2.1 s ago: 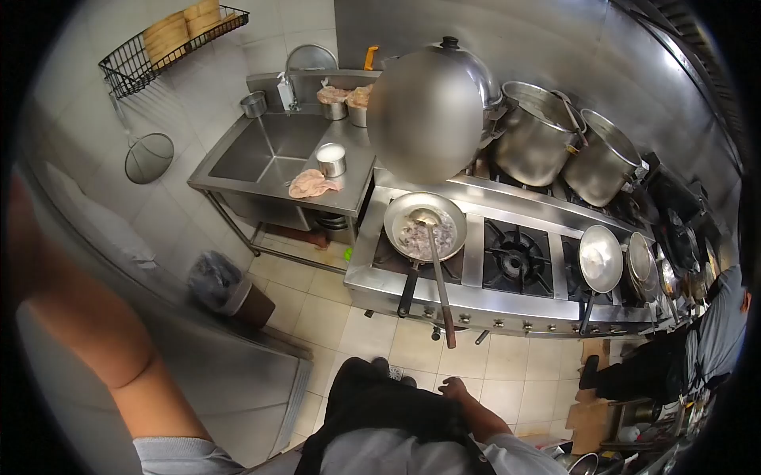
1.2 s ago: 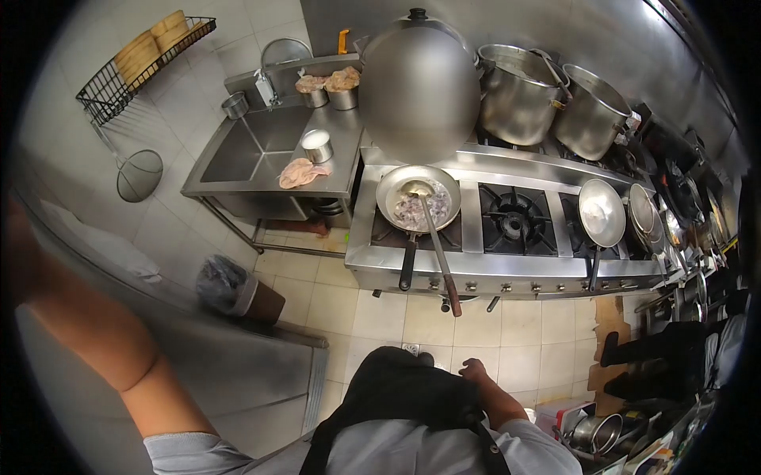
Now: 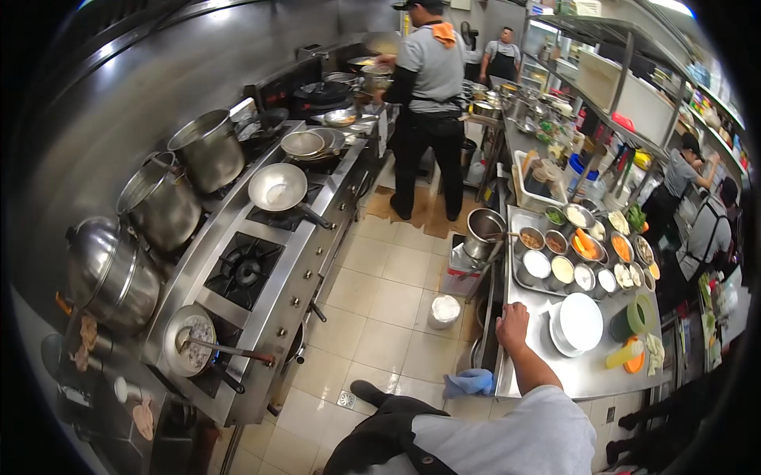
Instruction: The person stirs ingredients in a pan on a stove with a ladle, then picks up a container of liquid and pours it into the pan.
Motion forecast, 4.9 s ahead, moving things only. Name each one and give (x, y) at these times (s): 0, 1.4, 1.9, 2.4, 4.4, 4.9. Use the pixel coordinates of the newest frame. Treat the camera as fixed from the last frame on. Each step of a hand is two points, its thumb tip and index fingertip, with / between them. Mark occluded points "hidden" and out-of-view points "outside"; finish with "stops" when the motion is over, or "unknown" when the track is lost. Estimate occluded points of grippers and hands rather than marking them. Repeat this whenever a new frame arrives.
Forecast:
left hand: (295, 444)/(296, 448) (446, 354)/(460, 352) (429, 347)/(417, 359) (411, 404)/(404, 409) (618, 438)/(614, 428) (555, 469)/(551, 458)

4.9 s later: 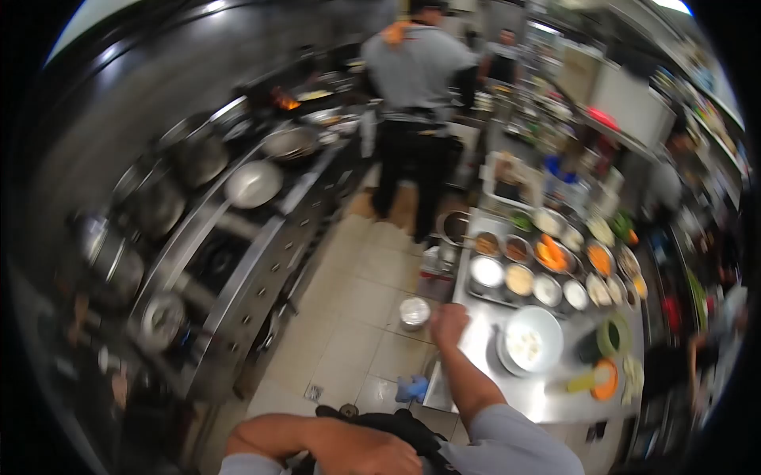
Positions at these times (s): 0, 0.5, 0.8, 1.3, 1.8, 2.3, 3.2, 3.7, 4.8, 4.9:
left hand: outside (231, 458)/(225, 444) (191, 439)/(188, 429) (171, 424)/(191, 409) (232, 397)/(249, 385) (263, 399)/(279, 414) (262, 400)/(276, 408) stops
right hand: (438, 314)/(445, 311) (431, 314)/(438, 314) (429, 314)/(440, 312) (435, 313)/(455, 302) (424, 310)/(456, 299) (433, 312)/(457, 298) (432, 313)/(456, 298) (427, 314)/(449, 303) stops

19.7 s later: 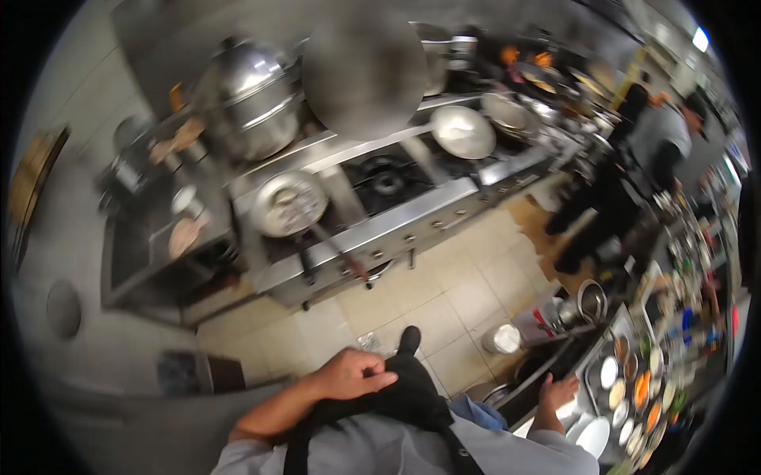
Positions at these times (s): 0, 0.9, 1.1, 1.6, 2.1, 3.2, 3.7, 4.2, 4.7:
long metal ladle with wooden grip: (325, 237) (325, 237) (325, 237) (325, 237) (325, 237) (321, 229) (326, 226) (329, 211) (328, 220)
left hand: (392, 380)/(374, 382) (356, 341)/(321, 341) (346, 321)/(309, 329) (309, 283)/(275, 311) (81, 201)/(67, 242) unknown
right hand: (551, 378)/(575, 375) (516, 316)/(530, 311) (469, 298)/(477, 291) (464, 292)/(457, 292) (435, 278)/(436, 274) (336, 255)/(346, 243) (341, 253)/(343, 245) (344, 240)/(346, 240) (347, 245)/(348, 246)

